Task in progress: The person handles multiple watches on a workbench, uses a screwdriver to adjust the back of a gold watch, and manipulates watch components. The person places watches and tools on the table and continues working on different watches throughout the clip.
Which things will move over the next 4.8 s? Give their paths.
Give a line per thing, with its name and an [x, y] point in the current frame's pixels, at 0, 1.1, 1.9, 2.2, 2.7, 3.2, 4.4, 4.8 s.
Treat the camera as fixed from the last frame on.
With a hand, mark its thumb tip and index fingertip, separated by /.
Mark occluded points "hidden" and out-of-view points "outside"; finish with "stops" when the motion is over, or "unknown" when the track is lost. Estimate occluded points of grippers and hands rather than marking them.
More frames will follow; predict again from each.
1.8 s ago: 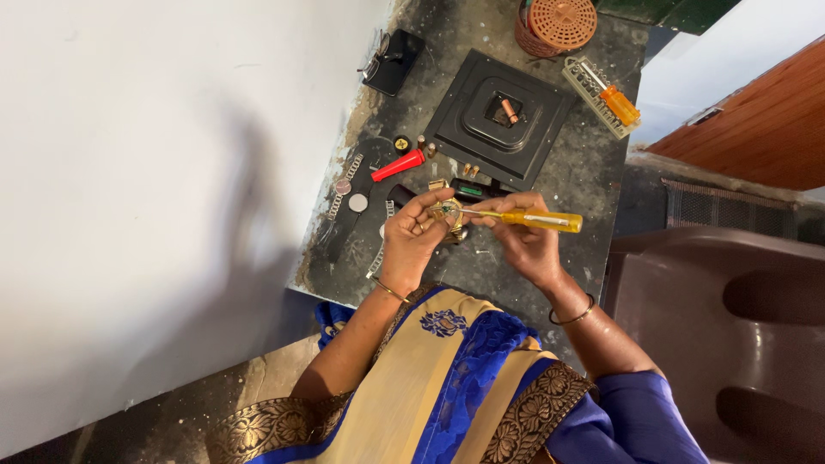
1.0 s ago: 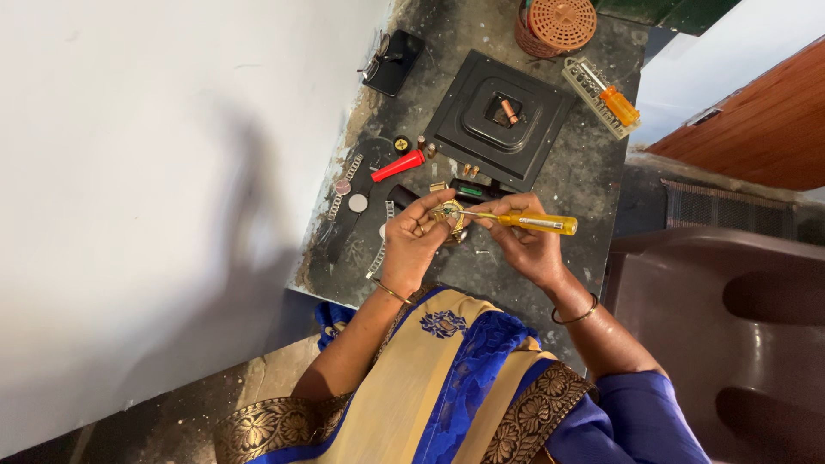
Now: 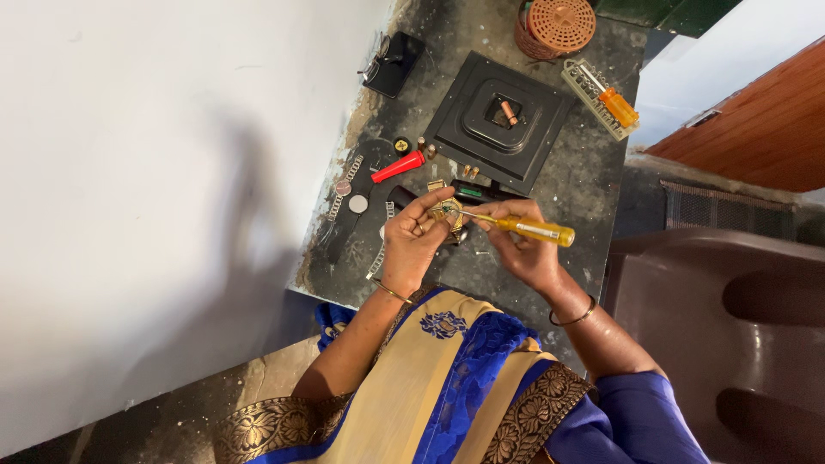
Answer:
slim yellow screwdriver: [522, 227] [527, 224] [526, 227] [525, 227] [529, 229] [522, 243] [517, 255] [515, 251]
left hand: [451, 217]/[450, 189] [453, 218]/[450, 189] [453, 219]/[451, 189] [451, 219]/[449, 192] [446, 218]/[449, 188] [449, 225]/[454, 196] [448, 228]/[458, 206] [449, 228]/[459, 209]
right hand: [487, 225]/[498, 211] [490, 223]/[503, 209] [489, 224]/[502, 210] [488, 226]/[501, 213] [489, 226]/[505, 214] [484, 235]/[501, 224] [478, 244]/[493, 232] [480, 244]/[491, 230]

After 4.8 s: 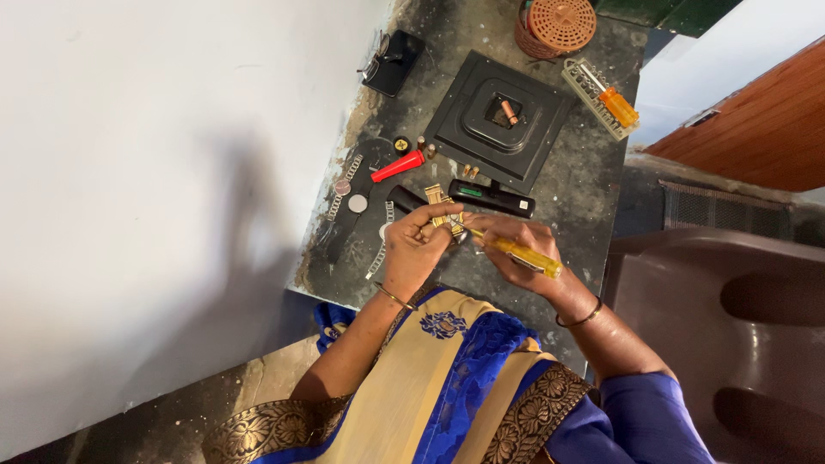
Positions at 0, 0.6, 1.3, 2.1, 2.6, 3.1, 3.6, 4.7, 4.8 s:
slim yellow screwdriver: [514, 251] [516, 250] [499, 262] [506, 258] [504, 251] [500, 271] [509, 253] [514, 241] [516, 230]
right hand: [479, 244]/[490, 230] [478, 242]/[493, 230] [473, 249]/[479, 236] [477, 245]/[485, 236] [475, 242]/[484, 228] [476, 256]/[477, 244] [477, 242]/[486, 235] [478, 231]/[494, 220] [482, 225]/[496, 213]

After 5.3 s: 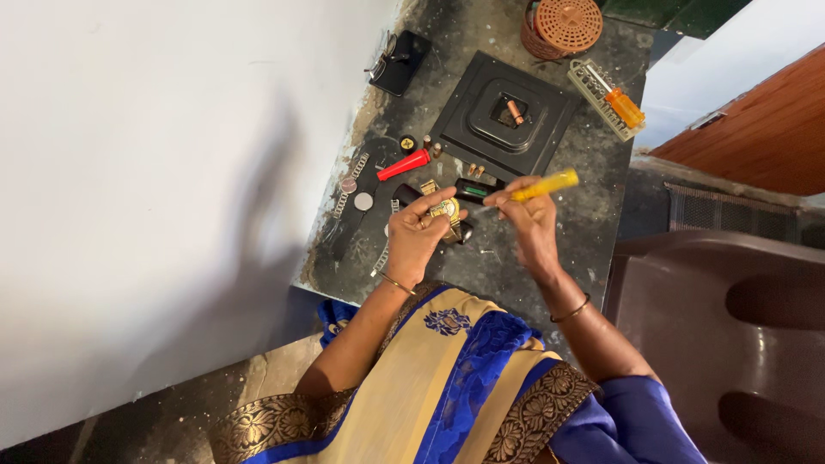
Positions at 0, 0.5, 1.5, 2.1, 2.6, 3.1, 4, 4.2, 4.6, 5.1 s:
gold wristwatch: [446, 209] [439, 198] [361, 212] [363, 211] [356, 207] stops
slim yellow screwdriver: [530, 192] [472, 210] [459, 229] [460, 229] [455, 227] [462, 227] [502, 220] [503, 219] [514, 219] [515, 224]
left hand: [446, 220]/[451, 191] [447, 226]/[457, 210] [369, 220]/[366, 210] [364, 224]/[361, 213] [435, 248]/[440, 243] [412, 241]/[415, 240] [369, 238]/[371, 237] [368, 235]/[370, 234] [364, 227]/[365, 224] [394, 232]/[386, 220]
right hand: [502, 200]/[510, 188] [460, 227]/[448, 214] [452, 243]/[449, 241] [455, 245]/[455, 240] [446, 245]/[450, 237] [451, 244]/[458, 240] [489, 225]/[490, 229] [491, 224]/[493, 227] [512, 223]/[504, 233] [517, 226]/[506, 235]

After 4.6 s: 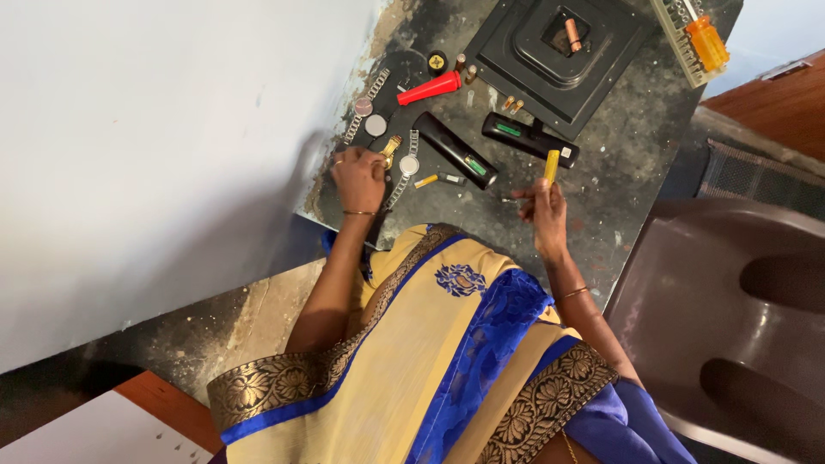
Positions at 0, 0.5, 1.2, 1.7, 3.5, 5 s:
slim yellow screwdriver: [549, 175] [548, 180] [547, 185] [545, 186] [544, 186] [523, 187]
black-strap wristwatch: [375, 125] [375, 125] [375, 125] [375, 125] [373, 125] [456, 153]
round silver watch back cover: [375, 125] [375, 125] [375, 125] [375, 125] [373, 125] [456, 153]
left hand: [380, 164]/[381, 161] [413, 173]/[406, 159] [387, 148]/[381, 146] [379, 134]/[362, 108] [379, 131]/[363, 112] [434, 134]/[464, 130]
right hand: [546, 180]/[533, 189] [550, 183]/[535, 191] [546, 189]/[532, 194] [544, 190]/[531, 194] [542, 188]/[530, 194] [505, 183]/[520, 160]

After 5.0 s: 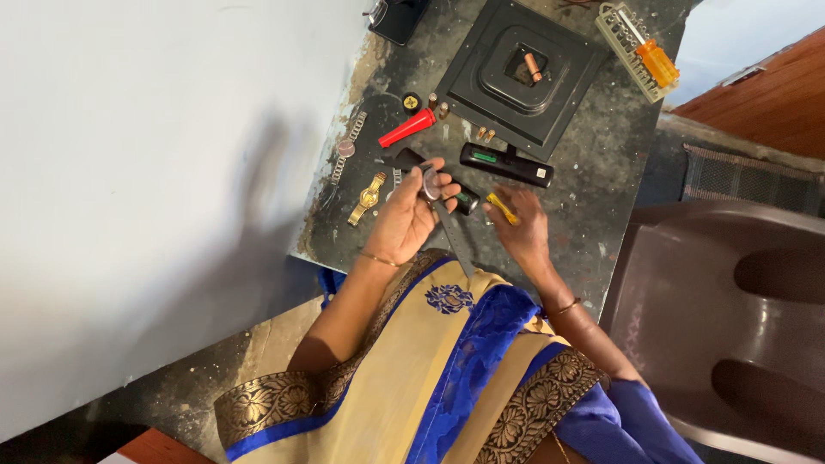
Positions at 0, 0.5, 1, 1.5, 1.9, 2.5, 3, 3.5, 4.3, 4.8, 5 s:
black-strap wristwatch: [432, 186] [447, 203] [451, 201] [450, 200] [450, 200] [450, 199] [448, 199] [434, 195] [428, 195] [438, 203] [440, 201]
round silver watch back cover: [432, 186] hidden hidden hidden hidden hidden [453, 195] [461, 185] [456, 225] hidden hidden
left hand: [412, 170]/[441, 164] [439, 190]/[454, 188] [447, 193]/[459, 181] [444, 191]/[456, 182] [442, 190]/[451, 182] [444, 193]/[451, 182] [437, 188]/[452, 182] [421, 178]/[447, 173] [404, 174]/[444, 166] [411, 179]/[457, 172] [433, 200]/[455, 171]
right hand: [487, 208]/[498, 186] [451, 214]/[449, 180] [457, 215]/[452, 182] [459, 211]/[454, 194] [457, 213]/[456, 203] [459, 213]/[459, 205] [463, 214]/[454, 202] [473, 196]/[468, 182] [445, 230]/[443, 223] [431, 234]/[430, 227] [431, 235]/[430, 229]

